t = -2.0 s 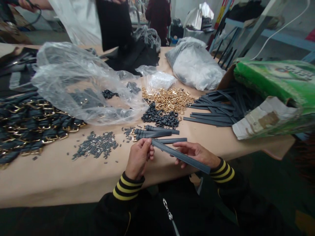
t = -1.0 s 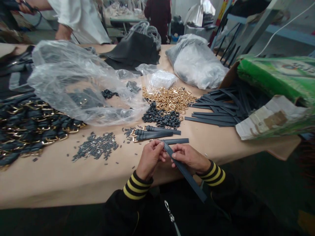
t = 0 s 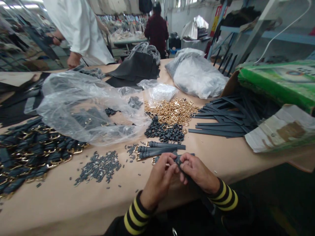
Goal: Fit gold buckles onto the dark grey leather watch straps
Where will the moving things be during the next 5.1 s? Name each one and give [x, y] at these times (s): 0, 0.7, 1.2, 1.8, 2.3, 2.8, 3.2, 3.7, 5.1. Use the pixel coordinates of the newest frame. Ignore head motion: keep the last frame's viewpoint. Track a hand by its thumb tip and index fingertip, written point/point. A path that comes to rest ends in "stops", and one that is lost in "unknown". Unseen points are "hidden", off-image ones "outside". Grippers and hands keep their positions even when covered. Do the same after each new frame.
dark grey leather watch strap: [190, 180] [195, 171] [186, 169] [179, 170] [176, 168] [173, 154] [194, 158] [202, 160] [194, 185]
gold buckle: hidden hidden hidden hidden hidden hidden hidden [171, 127] [174, 164]
small dark keeper loop: hidden [161, 136] [170, 157] [174, 167] [174, 163] hidden hidden hidden hidden
left hand: [172, 163]/[174, 167] [163, 137]/[164, 136] [169, 158]/[168, 157] [170, 163]/[174, 162] [171, 160]/[175, 159] [178, 158]/[179, 156] [171, 126]/[172, 129] [173, 125]/[171, 130] [173, 166]/[176, 165]
right hand: [178, 163]/[181, 163] [183, 151]/[181, 156] [178, 163]/[178, 170] [178, 169]/[179, 177] [177, 163]/[173, 170] [175, 153]/[173, 152] [187, 144]/[185, 151] [191, 143]/[187, 147] [189, 179]/[188, 185]

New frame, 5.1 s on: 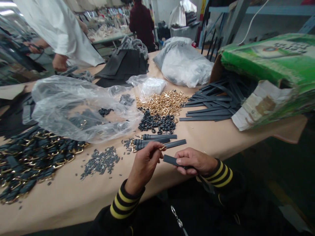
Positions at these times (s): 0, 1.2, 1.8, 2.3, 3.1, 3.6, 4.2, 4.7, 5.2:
dark grey leather watch strap: [180, 164] [175, 151] [173, 148] [174, 151] [167, 153] [163, 155] [163, 155] [163, 156] [168, 168]
gold buckle: [162, 149] [166, 152] [164, 150] [164, 149] [166, 155] [166, 158] [168, 158] [167, 158] [163, 163]
left hand: [162, 150]/[164, 149] [166, 152]/[168, 152] [163, 149]/[162, 150] [163, 149]/[164, 149] [169, 156]/[168, 155] [162, 155]/[165, 155] [165, 155]/[165, 151] [166, 157]/[164, 152] [166, 166]/[165, 160]
right hand: [175, 159]/[176, 165] [166, 156]/[169, 160] [170, 148]/[170, 148] [174, 150]/[171, 151] [170, 156]/[170, 153] [169, 157]/[169, 159] [168, 159]/[171, 153] [167, 159]/[172, 155] [166, 167]/[168, 164]

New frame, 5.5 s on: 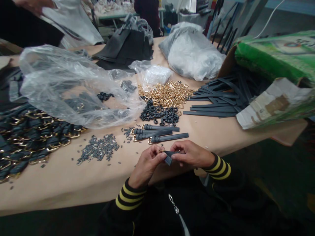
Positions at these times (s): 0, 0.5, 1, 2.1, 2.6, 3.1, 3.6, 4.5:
dark grey leather watch strap: [171, 155] [168, 151] [169, 141] [170, 141] [170, 137] [169, 132] [170, 139] [174, 146]
gold buckle: [161, 151] [158, 148] [152, 146] [156, 150] [157, 150] [158, 151] [160, 152] [159, 155]
small dark keeper loop: hidden hidden [170, 123] [171, 145] [167, 143] [165, 141] [169, 147] [171, 151]
left hand: [167, 154]/[162, 155] [165, 148]/[162, 151] [162, 143]/[161, 150] [166, 148]/[164, 152] [166, 147]/[165, 152] [162, 143]/[163, 149] [165, 149]/[167, 155] [169, 153]/[169, 154]
right hand: [171, 158]/[172, 157] [168, 152]/[170, 154] [171, 123]/[175, 123] [170, 144]/[170, 143] [169, 146]/[167, 145] [169, 145]/[163, 141] [172, 147]/[169, 147] [172, 145]/[171, 146]

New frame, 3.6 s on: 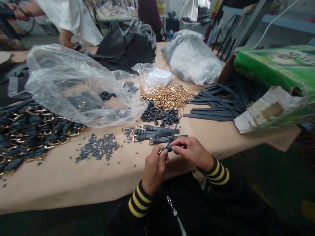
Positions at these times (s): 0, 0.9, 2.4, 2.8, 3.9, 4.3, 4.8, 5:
dark grey leather watch strap: [171, 140] [174, 147] [170, 147] [167, 142] stops
dark grey leather watch strap: [207, 117] [207, 117] [207, 117] [205, 116] [180, 142] [172, 153] [176, 158] [179, 163]
gold buckle: [160, 152] [159, 155] [163, 146] [159, 146] [148, 145] stops
left hand: [166, 150]/[167, 156] [169, 154]/[169, 154] [170, 147]/[171, 146] [155, 142]/[155, 139] [161, 146]/[160, 151] [163, 147]/[161, 155] [159, 144]/[161, 155] [162, 145]/[163, 152]
right hand: [172, 148]/[169, 148] [173, 146]/[171, 147] [171, 150]/[172, 153] [197, 116]/[196, 114] [189, 143]/[194, 151] [171, 153]/[171, 152] [167, 155]/[169, 156] [166, 158]/[165, 158]

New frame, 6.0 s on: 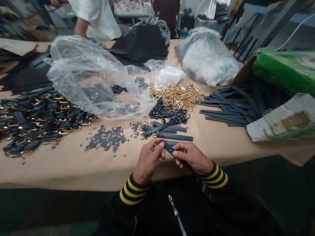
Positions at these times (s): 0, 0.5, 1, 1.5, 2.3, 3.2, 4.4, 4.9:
dark grey leather watch strap: [183, 161] [182, 157] [189, 152] [198, 140] [197, 141] [186, 137] [182, 134] [194, 123]
small dark keeper loop: hidden hidden hidden hidden [172, 120] [171, 131] hidden hidden
left hand: [164, 143]/[166, 142] [161, 143]/[163, 141] [170, 134]/[168, 135] [167, 129]/[169, 130] [175, 120]/[171, 120] [172, 130]/[169, 132] [173, 134]/[174, 139] [171, 126]/[170, 128]
right hand: [173, 152]/[172, 154] [171, 151]/[172, 154] [176, 142]/[173, 147] [188, 133]/[186, 135] [184, 131]/[183, 137] [178, 138]/[181, 146] [179, 138]/[181, 144] [188, 122]/[186, 128]

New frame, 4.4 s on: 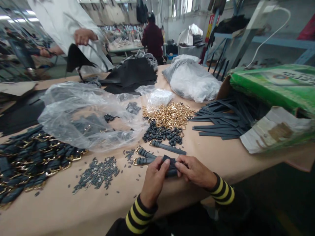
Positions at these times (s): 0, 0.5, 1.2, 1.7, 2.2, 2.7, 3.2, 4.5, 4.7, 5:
dark grey leather watch strap: [176, 164] [187, 150] [198, 147] [202, 149] [202, 153] [186, 161] [189, 181] [176, 179] [175, 179] [176, 174]
gold buckle: hidden hidden hidden [185, 128] [182, 140] [173, 157] [174, 172] [165, 170] [173, 179] [173, 174]
left hand: [169, 160]/[171, 164] [167, 149]/[166, 151] [185, 135]/[184, 136] [184, 133]/[184, 135] [183, 139]/[182, 143] [174, 159]/[175, 159] [170, 173]/[176, 169] [164, 170]/[164, 167] [171, 174]/[169, 173] [175, 174]/[170, 171]
right hand: [176, 164]/[179, 170] [182, 144]/[182, 149] [194, 136]/[193, 139] [197, 136]/[196, 140] [192, 142]/[190, 142] [174, 159]/[175, 160] [173, 166]/[174, 167] [178, 179]/[172, 179] [176, 181]/[173, 182] [173, 178]/[172, 171]

